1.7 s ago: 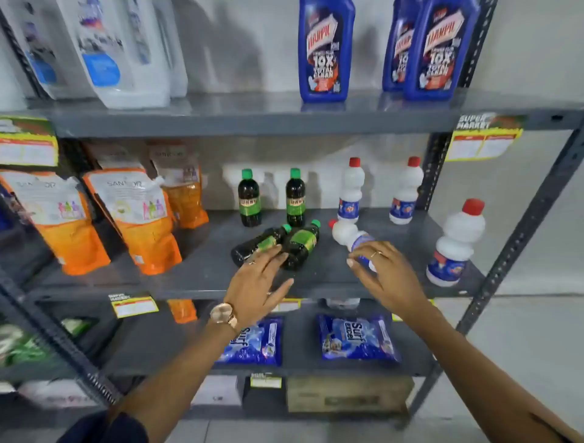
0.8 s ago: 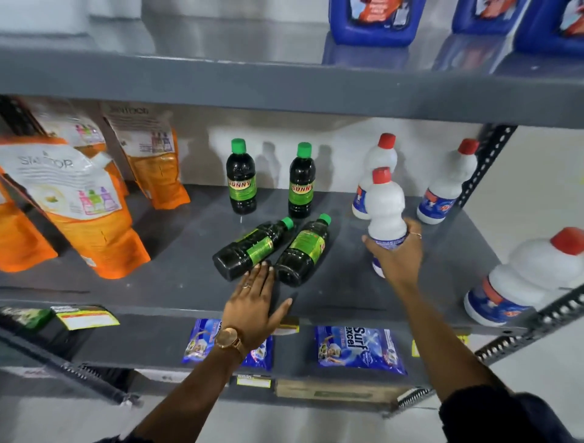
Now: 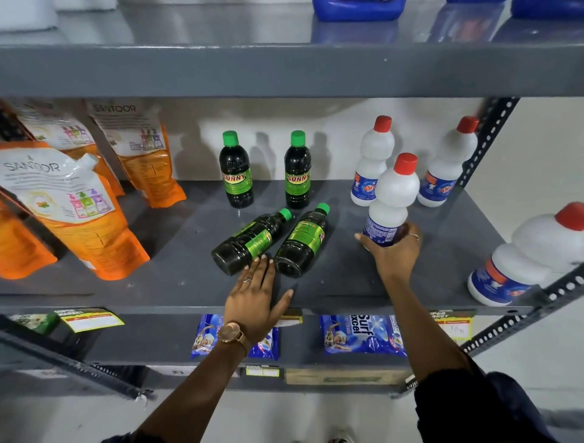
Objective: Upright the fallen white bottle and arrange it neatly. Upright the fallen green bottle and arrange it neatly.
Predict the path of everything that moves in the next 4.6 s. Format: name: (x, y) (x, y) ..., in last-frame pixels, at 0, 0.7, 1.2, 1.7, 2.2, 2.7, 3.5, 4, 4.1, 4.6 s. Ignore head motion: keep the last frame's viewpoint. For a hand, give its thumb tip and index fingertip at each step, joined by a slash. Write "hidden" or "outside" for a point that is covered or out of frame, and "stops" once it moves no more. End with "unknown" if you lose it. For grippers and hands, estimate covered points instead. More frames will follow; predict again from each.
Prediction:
white bottle with red cap: (390, 205) (387, 205) (389, 206) (387, 206) (411, 256) (412, 262) (413, 258) stops
dark green Sunny bottle: (303, 240) (303, 240) (303, 240) (303, 240) (303, 240) (303, 240) (303, 240) (302, 238) (300, 238) (307, 212)
left hand: (291, 288)/(269, 260) (290, 288)/(269, 261) (291, 289)/(269, 259) (290, 290)/(270, 259) (289, 290)/(268, 266) (290, 290)/(268, 264) (285, 307)/(272, 269) (194, 273)/(192, 248) (196, 273)/(196, 247) (198, 272)/(202, 251)
right hand: (361, 233)/(398, 220) (364, 239)/(393, 221) (362, 239)/(394, 224) (364, 242)/(388, 228) (380, 294)/(404, 277) (381, 299)/(409, 282) (371, 294)/(411, 277) (281, 228)/(319, 244) (277, 226)/(313, 239) (275, 230)/(319, 215)

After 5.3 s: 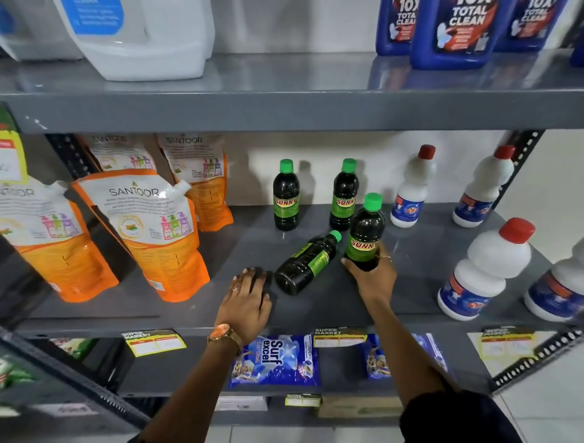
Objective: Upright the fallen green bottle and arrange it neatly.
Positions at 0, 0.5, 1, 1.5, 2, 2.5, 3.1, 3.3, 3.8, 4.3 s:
dark green Sunny bottle: (365, 234) (373, 251) (385, 278) stops
dark green Sunny bottle: (308, 262) (308, 262) (308, 262) (308, 262) (308, 262) (303, 261) (297, 230) (298, 232) (300, 236) (301, 239)
left hand: (267, 294)/(262, 274) (268, 294)/(261, 273) (268, 295)/(263, 273) (266, 295)/(262, 273) (267, 294)/(264, 269) (254, 298)/(246, 269) (251, 297)/(245, 264) stops
right hand: (344, 260)/(367, 240) (349, 280)/(372, 263) (356, 308)/(387, 286) (356, 310)/(392, 290) (351, 320)/(402, 306) (284, 251)/(309, 261) (271, 248)/(311, 231) (269, 254)/(310, 239) (283, 263)/(306, 241) (280, 268)/(311, 243)

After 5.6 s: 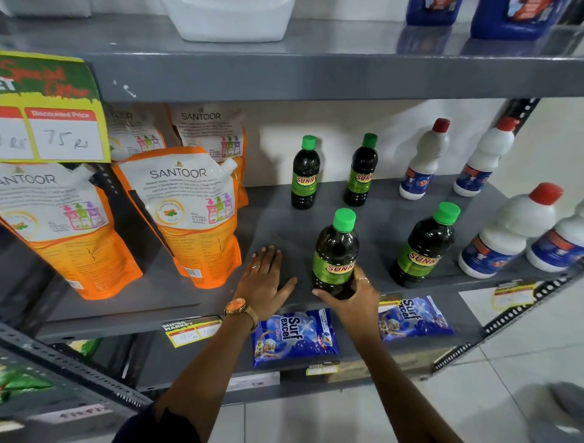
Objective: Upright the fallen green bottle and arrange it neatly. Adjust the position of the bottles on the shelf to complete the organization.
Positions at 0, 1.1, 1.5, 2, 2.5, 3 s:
dark green Sunny bottle: (424, 247) (419, 247) stops
left hand: (294, 276)/(277, 246) (351, 298)/(323, 264) (342, 304)/(325, 275) (351, 303)/(327, 272) (426, 335)/(378, 308) (413, 296)/(368, 273)
right hand: (313, 291)/(337, 267) (400, 289)/(411, 264) (402, 292)/(408, 263) (401, 293)/(407, 266) (486, 290)/(504, 267) (472, 278)/(478, 257)

